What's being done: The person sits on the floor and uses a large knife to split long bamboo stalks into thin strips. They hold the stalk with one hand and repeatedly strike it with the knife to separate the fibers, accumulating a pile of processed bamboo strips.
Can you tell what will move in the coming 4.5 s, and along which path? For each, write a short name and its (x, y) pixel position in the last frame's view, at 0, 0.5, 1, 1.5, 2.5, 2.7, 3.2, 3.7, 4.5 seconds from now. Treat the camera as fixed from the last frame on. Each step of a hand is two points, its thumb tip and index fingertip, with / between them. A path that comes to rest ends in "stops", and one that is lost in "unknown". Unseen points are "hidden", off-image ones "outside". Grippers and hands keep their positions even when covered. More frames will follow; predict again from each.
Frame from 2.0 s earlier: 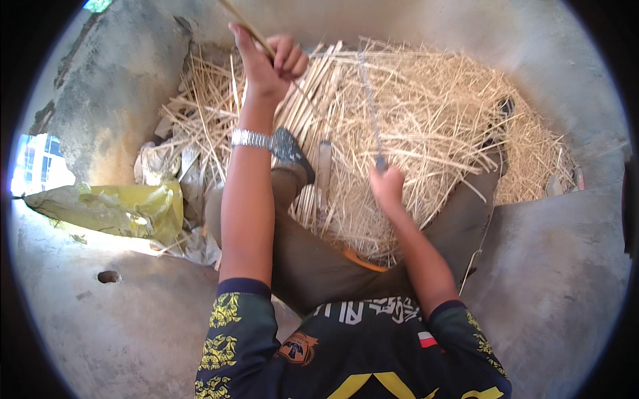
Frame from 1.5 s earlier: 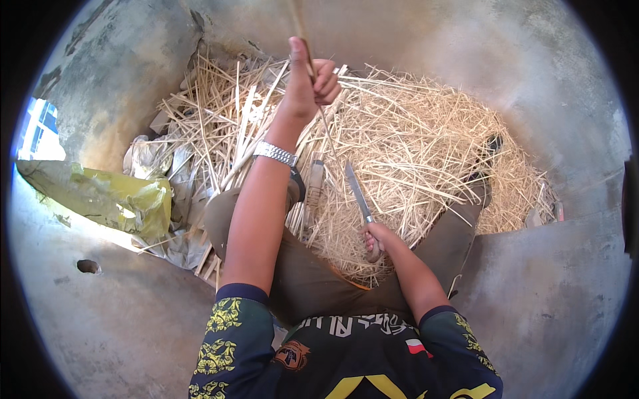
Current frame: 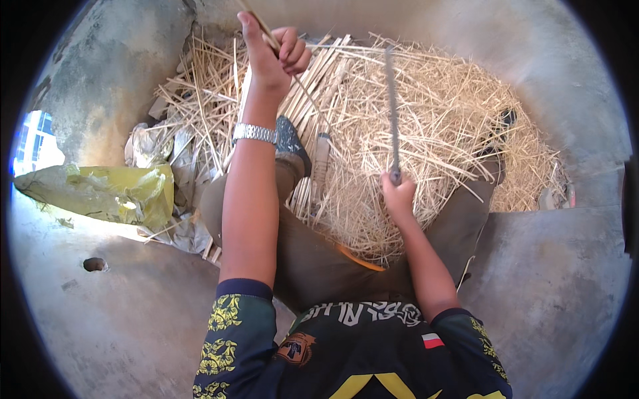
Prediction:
long bamboo strip: (299, 82) (295, 78) (301, 75) (296, 77) (312, 78) (310, 81) (313, 83) (301, 85) (305, 78)
large knife with curved wooden handle: (394, 140) (370, 186) (418, 148) (394, 135) (363, 180) (379, 165) (364, 184) (366, 189) (392, 129)
left hand: (228, 19)/(274, 56) (220, 15)/(271, 50) (215, 0)/(268, 41) (211, 4)/(265, 43) (218, 11)/(278, 48) (222, 12)/(280, 49) (236, 14)/(287, 55) (225, 22)/(278, 60) (208, 22)/(275, 52)
right hand: (382, 175)/(386, 185) (369, 213)/(373, 215) (382, 174)/(385, 188) (378, 167)/(382, 186) (363, 204)/(364, 207) (371, 175)/(372, 182) (363, 208)/(363, 212) (370, 207)/(373, 211) (383, 165)/(388, 175)

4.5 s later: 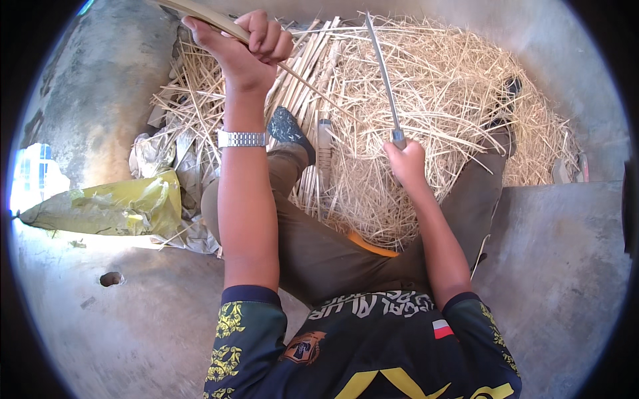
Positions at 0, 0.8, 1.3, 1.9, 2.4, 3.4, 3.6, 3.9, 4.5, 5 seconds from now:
long bamboo strip: (285, 68) (289, 65) (292, 73) (274, 66) (210, 83) (218, 82) (279, 81) (279, 68) (288, 73) (263, 56)
large knife with curved wooden handle: (392, 108) (388, 160) (382, 170) (389, 159) (394, 151) (395, 152) (390, 150) (376, 127) (375, 158) (373, 145)
left hand: (173, 31)/(249, 46) (199, 9)/(256, 37) (208, 17)/(262, 37) outside/(246, 20) (171, 15)/(167, 62) (176, 10)/(181, 27) (251, 6)/(253, 32) outside/(252, 32) (264, 6)/(270, 30) outside/(232, 7)
right hand: (386, 146)/(393, 156) (383, 173)/(388, 178) (385, 191)/(389, 198) (391, 179)/(394, 183) (389, 179)/(395, 181) (393, 177)/(393, 183) (390, 175)/(392, 180) (381, 164)/(384, 166) (382, 177)/(384, 179) (370, 152)/(375, 157)

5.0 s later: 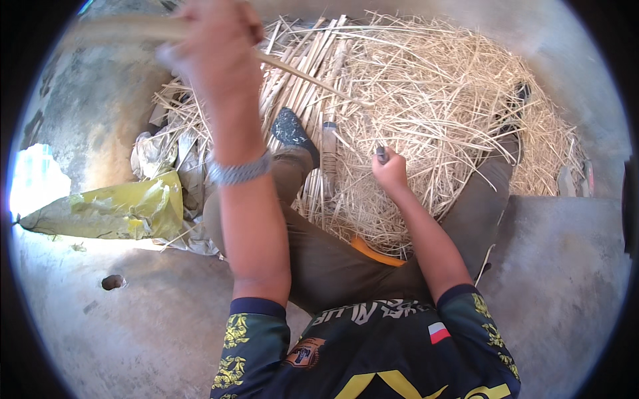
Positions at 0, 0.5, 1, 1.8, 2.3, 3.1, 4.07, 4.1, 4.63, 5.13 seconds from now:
long bamboo strip: (270, 61) (169, 125) (169, 178) (135, 132) (201, 121) (173, 230) (234, 158) (251, 112) (171, 74) (197, 117)
large knife with curved wooden handle: (380, 150) (395, 140) (411, 124) (441, 111) (325, 100) (397, 165) (309, 102) (316, 88) (327, 67) (430, 80)
right hand: (377, 157)/(382, 162) (391, 169)/(394, 175) (418, 141)/(423, 145) (416, 163)/(420, 173) (383, 169)/(395, 166) (401, 186)/(402, 180) (368, 168)/(383, 164) (369, 160)/(384, 157) (386, 99)/(392, 106) (426, 97)/(427, 102)

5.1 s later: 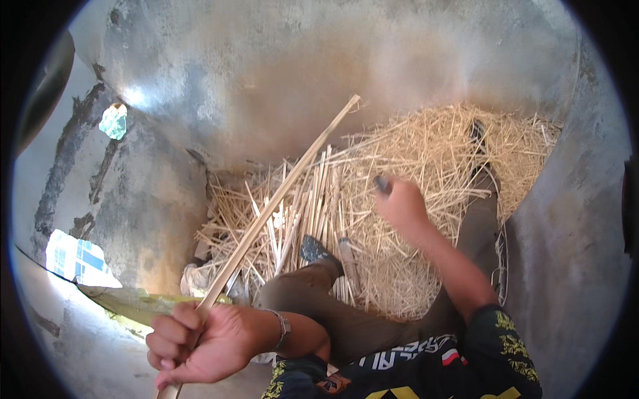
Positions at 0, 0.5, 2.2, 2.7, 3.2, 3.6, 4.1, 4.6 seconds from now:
long bamboo strip: (255, 230) (277, 213) (296, 167) (381, 115) (413, 132) (435, 128) (424, 136) (372, 203)
large knife with curved wooden handle: (376, 181) (397, 180) (345, 146) (414, 111) (444, 115) (463, 117) (454, 123) (395, 177)
left hand: (158, 385)/(178, 363) outside unknown
right hand: (378, 193)/(381, 196) (398, 194)/(399, 190) (324, 191)/(330, 187) (389, 137)/(390, 138) (418, 127)/(418, 130) (438, 123)/(440, 124) (427, 128)/(434, 131) (378, 182)/(387, 181)

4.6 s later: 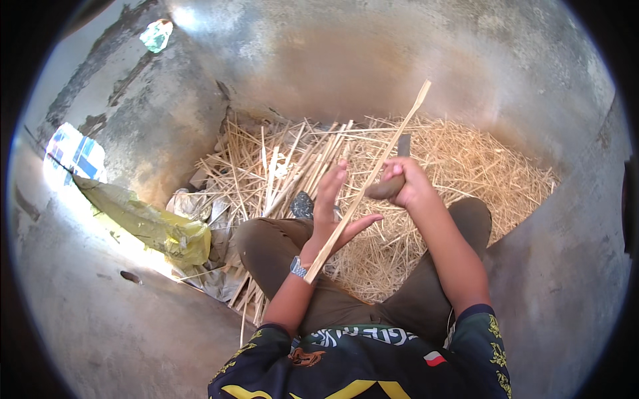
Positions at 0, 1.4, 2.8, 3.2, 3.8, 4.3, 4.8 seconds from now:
long bamboo strip: (374, 175) (323, 165) (295, 145) (284, 150) (285, 151) (314, 153) (319, 153)
large knife with curved wooden handle: (402, 160) (404, 200) (361, 236) (357, 239) (354, 228) (357, 223) (360, 203)
left hand: (378, 217)/(346, 171) (280, 100)/(299, 116) (250, 99)/(274, 110) (226, 112)/(256, 115) (228, 110)/(250, 125) (259, 111)/(279, 129) (264, 106)/(285, 126)
right hand: (386, 159)/(394, 161) (396, 206)/(406, 208) (363, 263)/(366, 268) (358, 258)/(364, 264) (355, 255)/(357, 260) (351, 251)/(352, 256) (354, 235)/(356, 241)

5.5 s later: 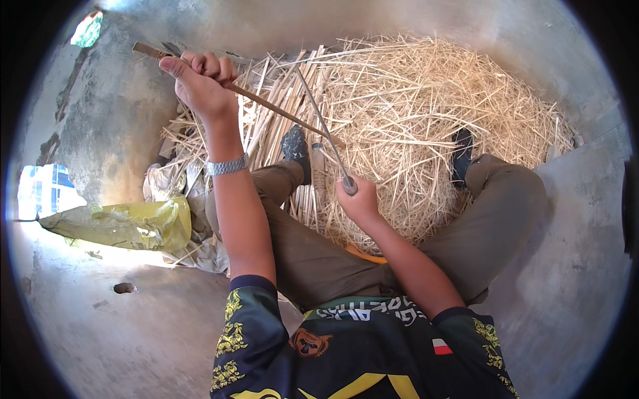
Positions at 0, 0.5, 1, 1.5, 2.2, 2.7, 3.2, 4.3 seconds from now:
long bamboo strip: (250, 96) (239, 99) (235, 101) (236, 100) (236, 100) (379, 62) (429, 155) (246, 93)
large knife with curved wooden handle: (334, 150) (360, 186) (358, 184) (358, 184) (358, 184) (369, 194) (367, 185) (356, 151)
left hand: (156, 65)/(198, 72) (151, 74)/(190, 77) (149, 79)/(189, 78) (149, 78)/(189, 76) (150, 77)/(191, 77) (386, 54)/(385, 53) (496, 168)/(492, 160) (191, 42)/(207, 69)
right hand: (340, 188)/(345, 194) (358, 204)/(362, 208) (381, 158)/(354, 165) (399, 149)/(342, 156) (363, 164)/(357, 155) (372, 215)/(383, 203) (373, 206)/(382, 202) (363, 179)/(372, 180)

